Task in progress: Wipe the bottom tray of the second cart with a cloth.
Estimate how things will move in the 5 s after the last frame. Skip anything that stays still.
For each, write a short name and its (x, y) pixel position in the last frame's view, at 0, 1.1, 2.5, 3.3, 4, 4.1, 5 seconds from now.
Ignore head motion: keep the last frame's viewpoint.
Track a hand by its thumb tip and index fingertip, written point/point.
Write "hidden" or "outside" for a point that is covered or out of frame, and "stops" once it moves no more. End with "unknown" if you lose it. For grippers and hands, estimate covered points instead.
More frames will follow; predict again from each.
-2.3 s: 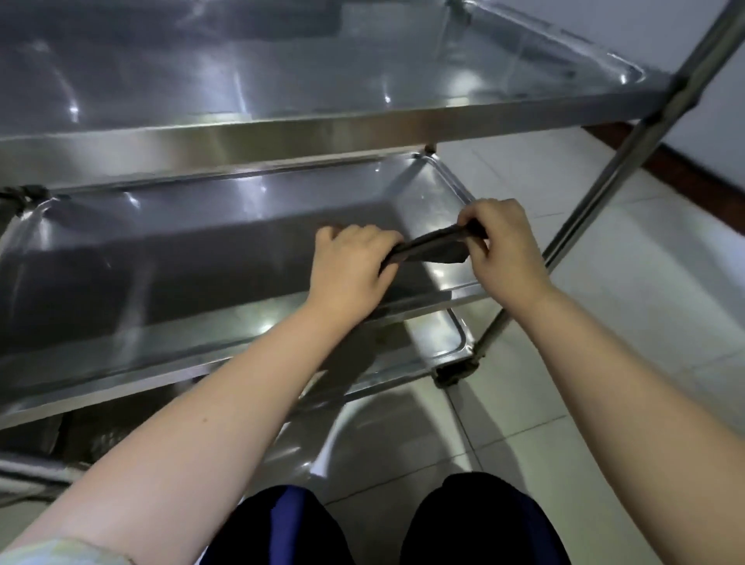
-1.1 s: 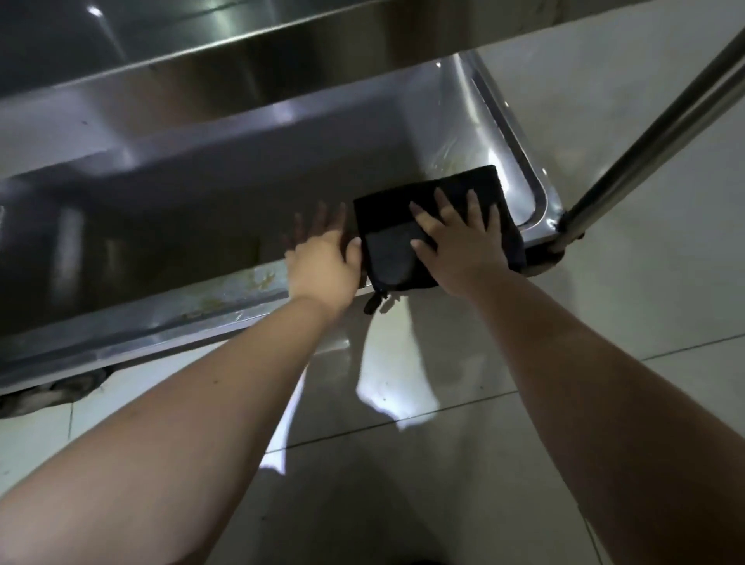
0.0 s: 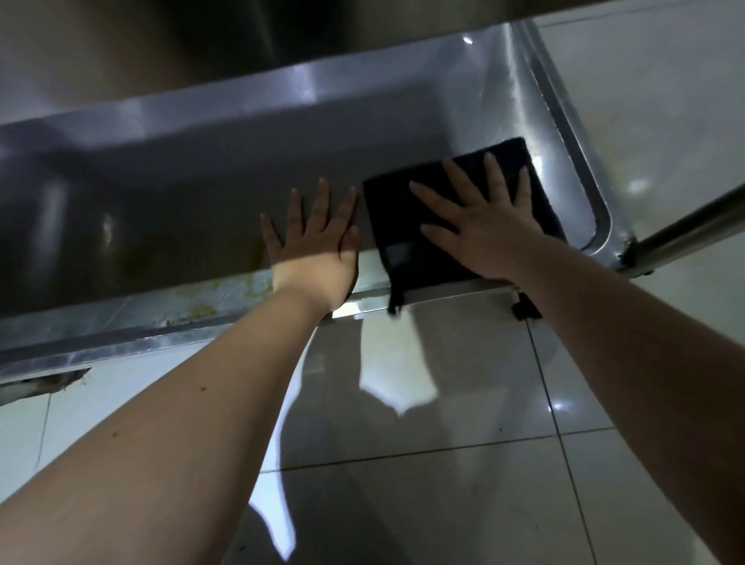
dark folded cleaning cloth: (456, 218) (526, 249) (511, 223) (486, 224) (255, 266) (256, 257) (164, 299)
left hand: (350, 227)/(350, 185) (345, 230)/(349, 188) (231, 239)/(230, 198) (224, 236)/(227, 196) (290, 256)/(294, 216) (305, 252)/(295, 207) (217, 292)/(199, 244)
right hand: (425, 221)/(419, 176) (491, 256)/(494, 203) (469, 231)/(476, 183) (446, 233)/(461, 186) (348, 258)/(351, 218) (345, 260)/(344, 214) (246, 220)/(246, 176)

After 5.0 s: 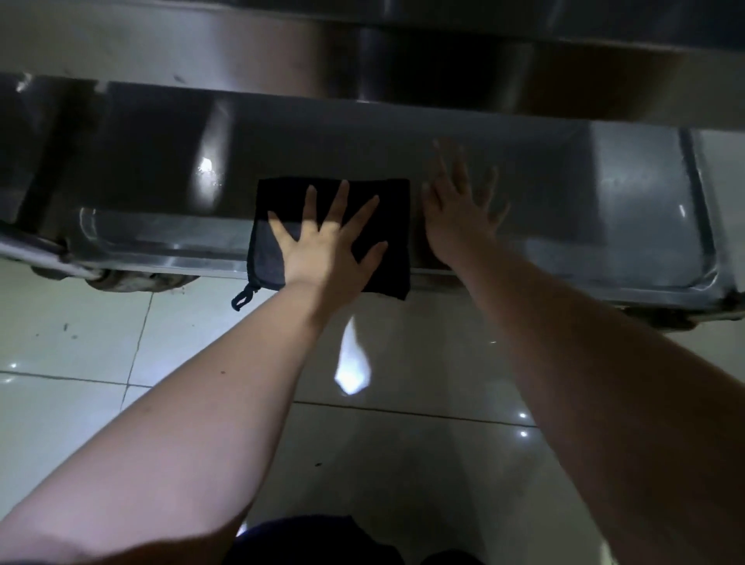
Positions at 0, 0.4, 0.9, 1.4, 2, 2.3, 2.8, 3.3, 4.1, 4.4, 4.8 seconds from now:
dark folded cleaning cloth: (332, 237) (267, 239) (303, 171) (274, 181) (228, 241) (160, 234) (181, 150) (157, 218) (143, 228) (156, 226) (286, 164)
left hand: (382, 243)/(373, 195) (325, 242)/(312, 197) (359, 173)/(343, 134) (330, 184)/(317, 141) (293, 257)/(279, 204) (223, 244)/(207, 195) (249, 161)/(232, 113) (221, 230)/(203, 177) (205, 247)/(197, 197) (223, 240)/(211, 191) (354, 172)/(329, 127)
right hand: (425, 185)/(434, 146) (381, 220)/(386, 182) (380, 216)/(385, 180) (378, 221)/(386, 181) (352, 209)/(367, 167) (298, 213)/(311, 173) (298, 211)/(308, 170) (300, 211)/(310, 171) (307, 220)/(310, 180) (455, 258)/(454, 216) (458, 254)/(455, 213)

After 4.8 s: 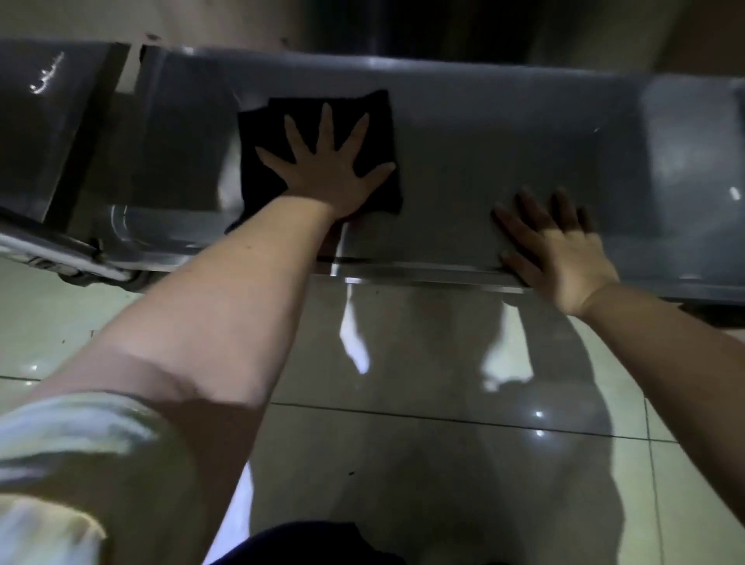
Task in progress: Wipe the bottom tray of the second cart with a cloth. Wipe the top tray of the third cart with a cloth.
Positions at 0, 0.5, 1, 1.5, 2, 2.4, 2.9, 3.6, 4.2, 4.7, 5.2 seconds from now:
dark folded cleaning cloth: (319, 158) (277, 212) (544, 222) (658, 223) (601, 190) (675, 148) (627, 261) (619, 261) hidden hidden hidden
left hand: (391, 166)/(363, 118) (340, 235)/(321, 181) (582, 216)/(567, 173) (534, 216)/(532, 170) (523, 220)/(512, 174) (532, 222)/(527, 174) (526, 216)/(529, 176) (580, 244)/(581, 218) unknown
right hand: (505, 251)/(498, 207) (508, 252)/(499, 206) (665, 166)/(658, 153) (617, 237)/(630, 190) (560, 205)/(559, 160) (632, 151)/(641, 115) (590, 284)/(578, 234) (683, 249)/(684, 233) unknown

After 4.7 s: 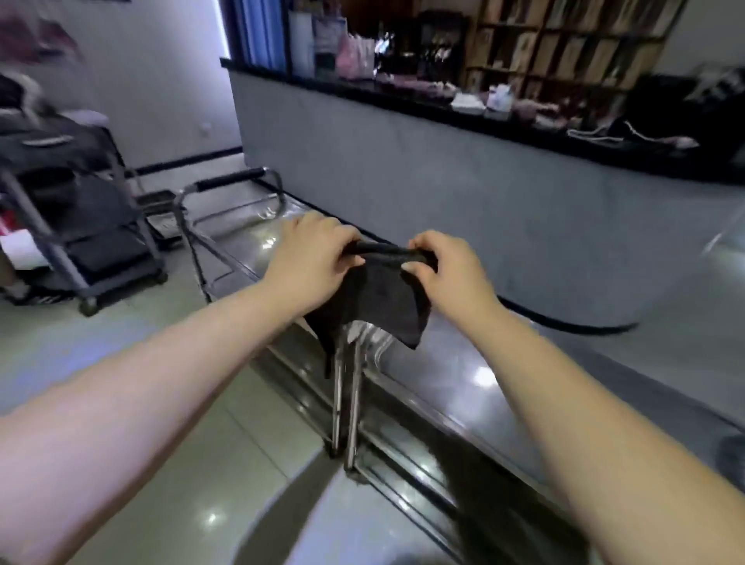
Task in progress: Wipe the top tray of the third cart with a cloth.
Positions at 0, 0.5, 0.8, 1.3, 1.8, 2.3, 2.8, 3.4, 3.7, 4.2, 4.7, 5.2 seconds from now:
dark folded cleaning cloth: (372, 291) (210, 118) (214, 88) (257, 117) (292, 190) (303, 266) (319, 298) (378, 270) (339, 304) (307, 287) (319, 291) (306, 284)
left hand: (359, 254)/(354, 240) (190, 63)/(189, 58) (194, 53)/(188, 51) (247, 93)/(243, 95) (287, 176)/(290, 180) (316, 250)/(324, 253) (329, 260)/(341, 254) (333, 259)/(345, 253) (332, 260)/(344, 253) (332, 259)/(344, 254) (332, 257)/(344, 253) (332, 243)/(343, 238)
right hand: (403, 262)/(405, 249) (232, 68)/(244, 63) (236, 53)/(243, 51) (271, 95)/(277, 100) (306, 189)/(308, 189) (330, 259)/(334, 260) (315, 290)/(335, 291) (372, 262)/(389, 262) (335, 296)/(355, 298) (299, 280)/(320, 279) (313, 283)/(338, 283) (297, 279)/(318, 278)

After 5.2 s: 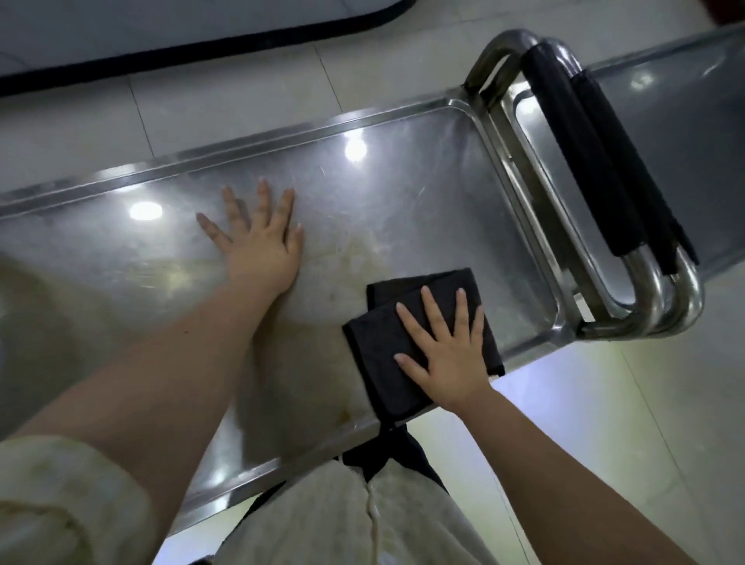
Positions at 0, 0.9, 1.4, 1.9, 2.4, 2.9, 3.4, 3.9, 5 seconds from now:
dark folded cleaning cloth: (424, 343) (392, 289) (339, 171) (391, 326) (344, 195) (451, 153) (412, 209) (351, 313) (458, 331)
left hand: (299, 223)/(288, 188) (290, 217)/(274, 181) (270, 216)/(254, 184) (270, 218)/(256, 181) (271, 220)/(252, 183) (275, 219)/(255, 183) (271, 221)/(254, 185) (271, 222)/(256, 187) (258, 323)/(252, 286)
right hand: (395, 355)/(400, 308) (368, 307)/(369, 262) (311, 177)/(315, 136) (368, 342)/(369, 296) (317, 202)/(316, 163) (425, 156)/(437, 125) (389, 218)/(393, 176) (325, 336)/(321, 286) (432, 342)/(441, 293)

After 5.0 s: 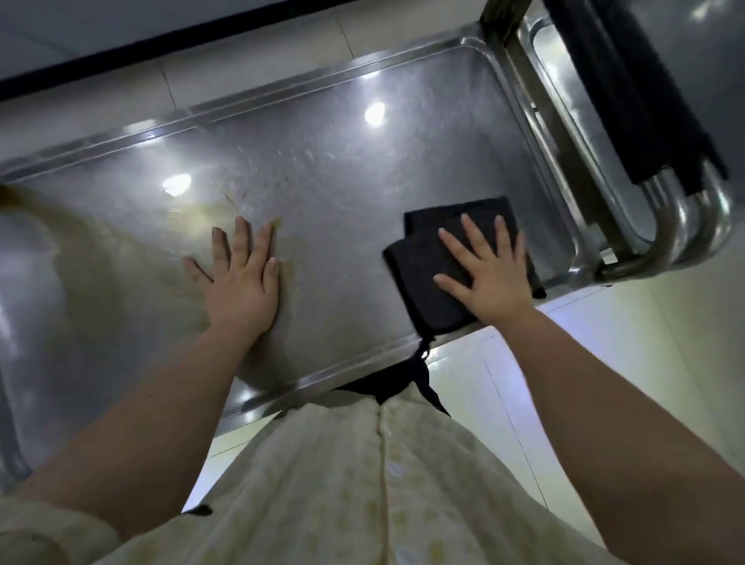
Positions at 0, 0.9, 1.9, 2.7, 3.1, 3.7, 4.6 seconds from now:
dark folded cleaning cloth: (463, 266) (307, 341) (279, 309) (260, 265) (247, 186) (275, 318) (282, 328)
left hand: (270, 259)/(264, 226) (273, 300)/(267, 262) (336, 299)/(309, 262) (315, 268)/(295, 228) (298, 183)/(283, 148) (332, 319)/(311, 282) (339, 332)/(316, 295)
right hand: (436, 277)/(446, 230) (306, 342)/(306, 298) (340, 216)/(334, 184) stops

